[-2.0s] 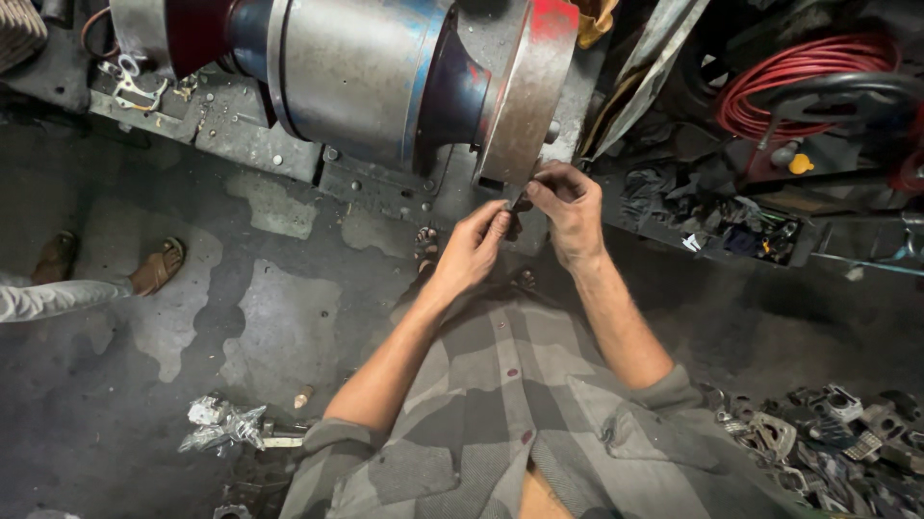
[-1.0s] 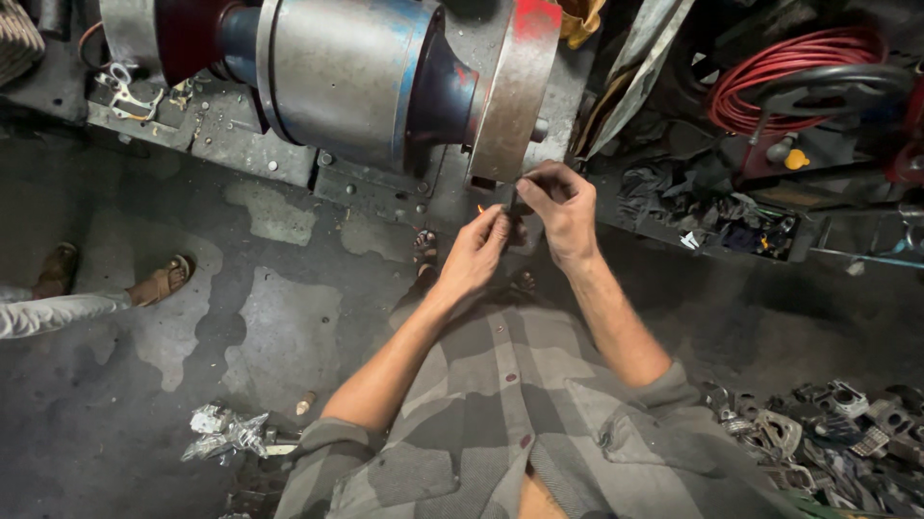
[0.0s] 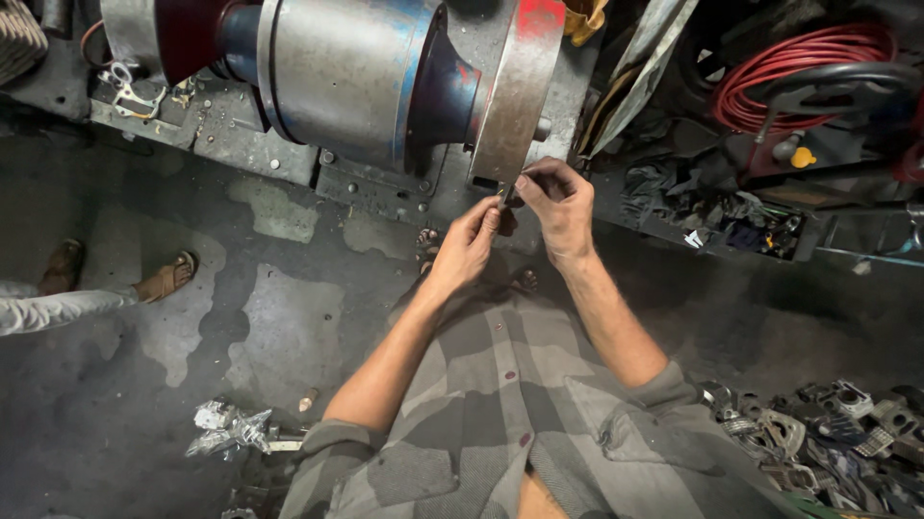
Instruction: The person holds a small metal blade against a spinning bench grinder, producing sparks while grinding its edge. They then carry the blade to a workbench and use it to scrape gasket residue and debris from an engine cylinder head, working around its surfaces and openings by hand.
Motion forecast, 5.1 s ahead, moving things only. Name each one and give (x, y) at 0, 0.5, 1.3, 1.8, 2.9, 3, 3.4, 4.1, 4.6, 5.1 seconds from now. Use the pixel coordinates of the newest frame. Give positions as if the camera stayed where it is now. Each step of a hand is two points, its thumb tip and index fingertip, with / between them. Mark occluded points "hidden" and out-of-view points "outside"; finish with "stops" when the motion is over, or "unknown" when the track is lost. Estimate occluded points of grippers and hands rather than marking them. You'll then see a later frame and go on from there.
small metal blade with wooden handle: (505, 198) (505, 195) (552, 221) (596, 195) outside outside outside (705, 52) (624, 230) (430, 251)
left hand: (500, 213)/(512, 203) (500, 209)/(518, 204) (542, 245)/(532, 228) (556, 253)/(539, 218) (419, 235)/(412, 225) (418, 231)/(415, 220) (431, 232)/(430, 216) (499, 282)/(496, 259) (558, 300)/(553, 267) (434, 283)/(422, 256)
right hand: (520, 182)/(523, 178) (520, 177)/(522, 173) (573, 208)/(563, 200) (610, 198)/(598, 187) outside outside outside (703, 61)/(703, 45) (646, 237)/(631, 222) (452, 256)/(431, 248)

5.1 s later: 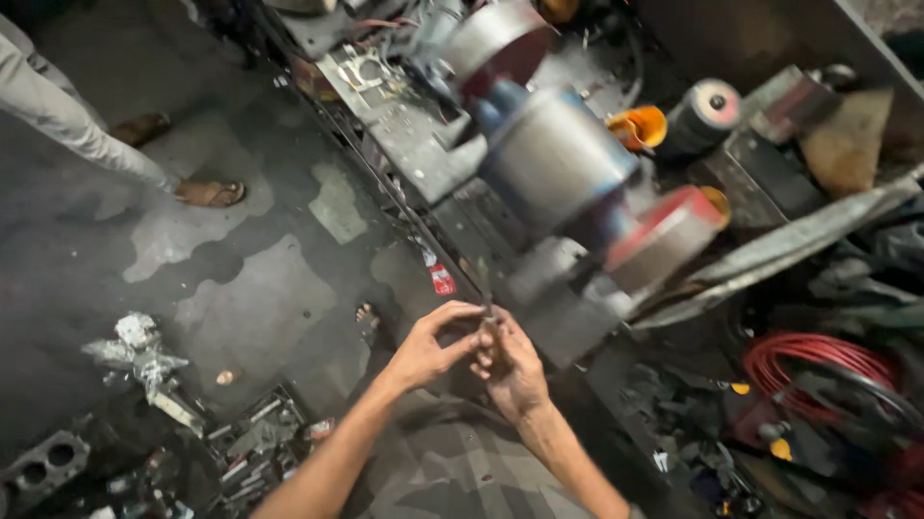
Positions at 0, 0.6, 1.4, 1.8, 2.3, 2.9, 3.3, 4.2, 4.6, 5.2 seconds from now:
small metal blade with wooden handle: (489, 314) (321, 88) outside outside outside (300, 39) (296, 6) outside outside outside
left hand: (480, 341)/(483, 314) (216, 217)/(228, 211) (189, 45)/(201, 44) outside outside outside outside outside outside outside
right hand: (506, 330)/(489, 313) (325, 78)/(312, 91) outside outside outside (303, 37)/(300, 44) (291, 7)/(301, 9) outside outside outside

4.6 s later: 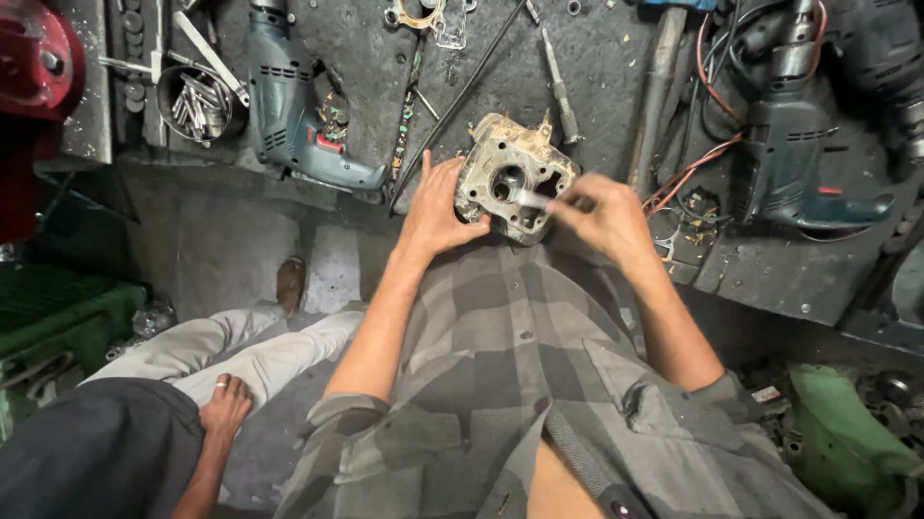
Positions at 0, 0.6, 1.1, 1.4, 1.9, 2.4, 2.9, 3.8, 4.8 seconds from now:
small metal blade with wooden handle: (550, 205) (555, 200) (556, 217) (556, 206) (557, 194) (549, 223) (567, 188) (567, 192) (576, 173)
left hand: (491, 215)/(470, 151) (489, 214)/(469, 158) (488, 213)/(471, 160) (500, 215)/(472, 154) (507, 205)/(479, 142) stops
right hand: (549, 210)/(563, 201) (559, 203)/(568, 195) (556, 224)/(568, 212) (555, 213)/(569, 208) (562, 198)/(583, 196) (550, 230)/(566, 218) (566, 194)/(582, 191) (564, 198)/(580, 194) (567, 182)/(583, 181)

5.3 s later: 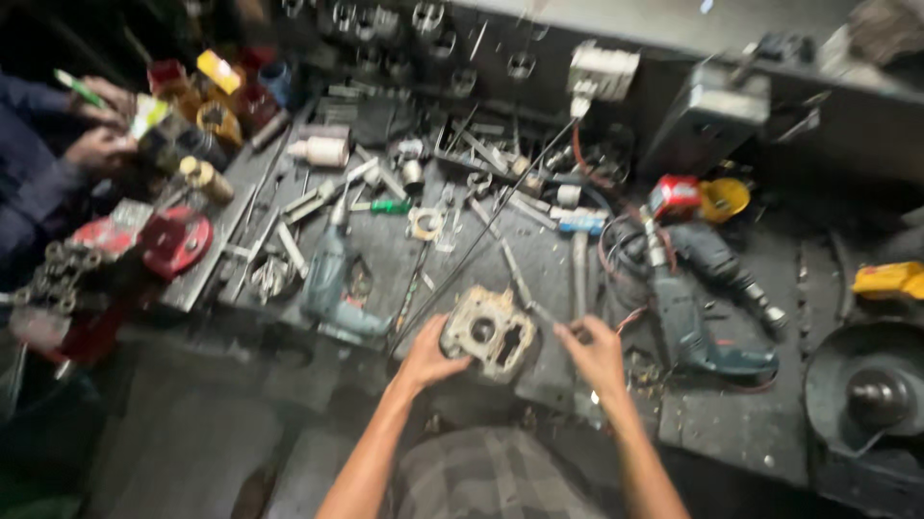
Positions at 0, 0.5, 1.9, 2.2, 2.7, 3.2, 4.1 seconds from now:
small metal blade with wooden handle: (554, 324) (567, 339) (521, 315) (515, 310) (513, 304) (517, 306) (574, 346)
engine cylinder head: (488, 333) (474, 319) (478, 329) (477, 328) (477, 327) (477, 326) (503, 318)
left hand: (475, 359)/(456, 308) (465, 287)/(484, 258) (442, 314)/(454, 299) (442, 316)/(456, 305) (442, 315)/(455, 303) (443, 317)/(451, 297) (477, 303)/(468, 290)
right hand: (560, 327)/(572, 330) (566, 344)/(570, 346) (516, 316)/(521, 308) (517, 313)/(524, 306) (514, 304)/(516, 296) (519, 308)/(525, 299) (571, 347)/(575, 342)

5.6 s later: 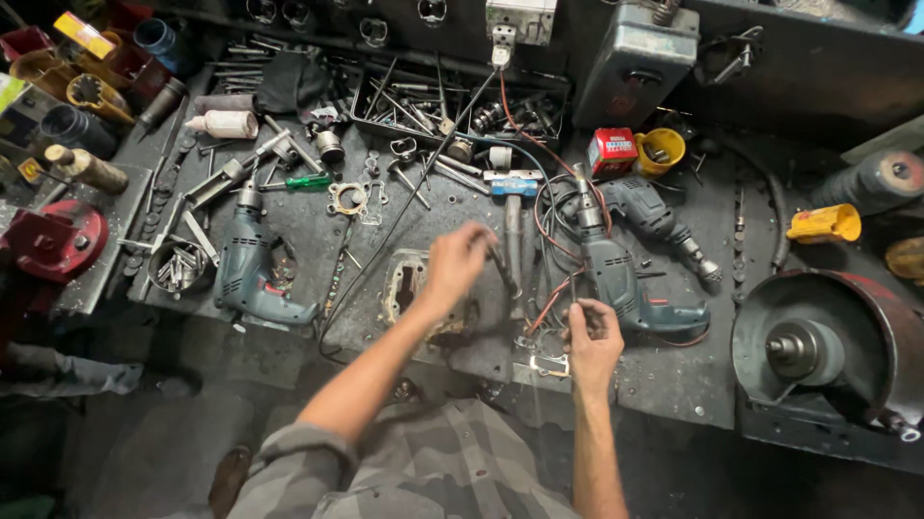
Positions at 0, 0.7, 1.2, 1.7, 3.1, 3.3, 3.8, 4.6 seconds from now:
small metal blade with wooden handle: (575, 303) (510, 313) (479, 310) (473, 308) (432, 331) (437, 316) (457, 299) (444, 305)
engine cylinder head: (419, 293) (432, 296) (430, 295) (428, 294) (423, 309) stops
slim stepped metal rod tool: (501, 268) (464, 201) stops
left hand: (491, 234)/(494, 233) (425, 273)/(409, 243) (440, 347)/(384, 285) (443, 340)/(383, 282) (429, 362)/(371, 294) stops
right hand: (574, 309)/(580, 303) (511, 319)/(516, 311) (480, 312)/(485, 304) (476, 313)/(481, 302) (436, 326)/(438, 318) (438, 316)/(446, 311) (457, 304)/(461, 295) (441, 310)/(446, 303)

